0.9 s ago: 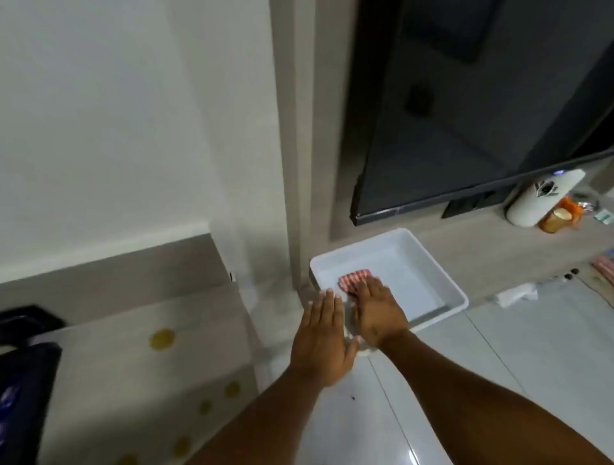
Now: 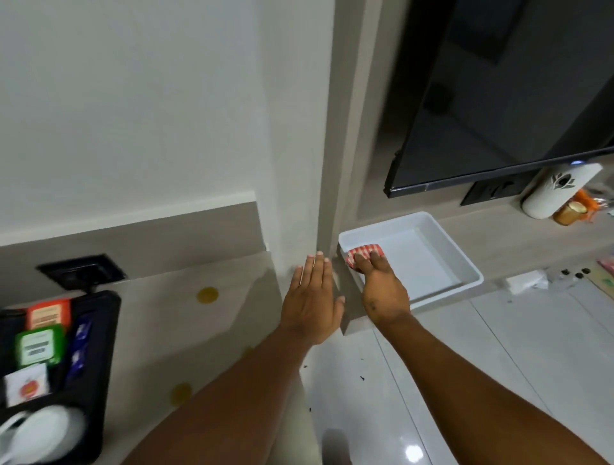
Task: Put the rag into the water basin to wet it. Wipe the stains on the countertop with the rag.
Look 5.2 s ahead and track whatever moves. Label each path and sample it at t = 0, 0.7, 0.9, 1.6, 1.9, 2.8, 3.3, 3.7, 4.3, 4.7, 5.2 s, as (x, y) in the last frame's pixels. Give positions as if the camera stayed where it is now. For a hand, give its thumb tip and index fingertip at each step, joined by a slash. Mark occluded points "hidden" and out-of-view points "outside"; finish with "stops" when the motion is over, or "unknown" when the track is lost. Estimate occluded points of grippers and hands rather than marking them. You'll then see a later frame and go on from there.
red and white checkered rag: (365, 255) (239, 442) (231, 446) (270, 357) (237, 344) (190, 294) (152, 314) (212, 290) (221, 322) (212, 439) (196, 431)
left hand: (341, 295)/(326, 259) outside/(144, 434) outside/(145, 433) outside/(145, 428) outside/(145, 428) outside/(144, 428) outside/(137, 428) outside/(137, 428) outside/(132, 429) outside/(134, 428) outside/(136, 430)
right hand: (361, 276)/(359, 253) outside/(230, 442) outside/(228, 440) (262, 382)/(264, 348) (234, 366)/(230, 340) (196, 315)/(183, 302) (166, 332)/(142, 317) (213, 307)/(206, 290) (235, 343)/(218, 320) outside/(202, 446) outside/(187, 432)

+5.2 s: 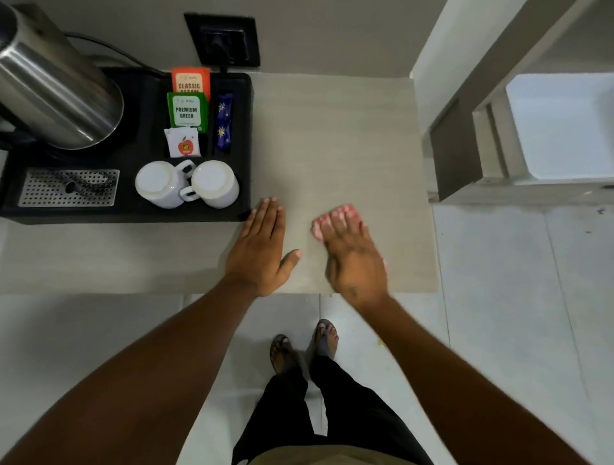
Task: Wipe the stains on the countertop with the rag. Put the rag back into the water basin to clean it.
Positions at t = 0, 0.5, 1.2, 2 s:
red and white checkered rag: (336, 221) (358, 190) (435, 211) (547, 114)
left hand: (298, 250)/(278, 208) (297, 250)/(277, 210) (365, 226)/(348, 181) (535, 130)/(524, 95)
right hand: (339, 250)/(329, 220) (354, 209)/(347, 186) (423, 233)/(422, 198) (515, 134)/(540, 104)

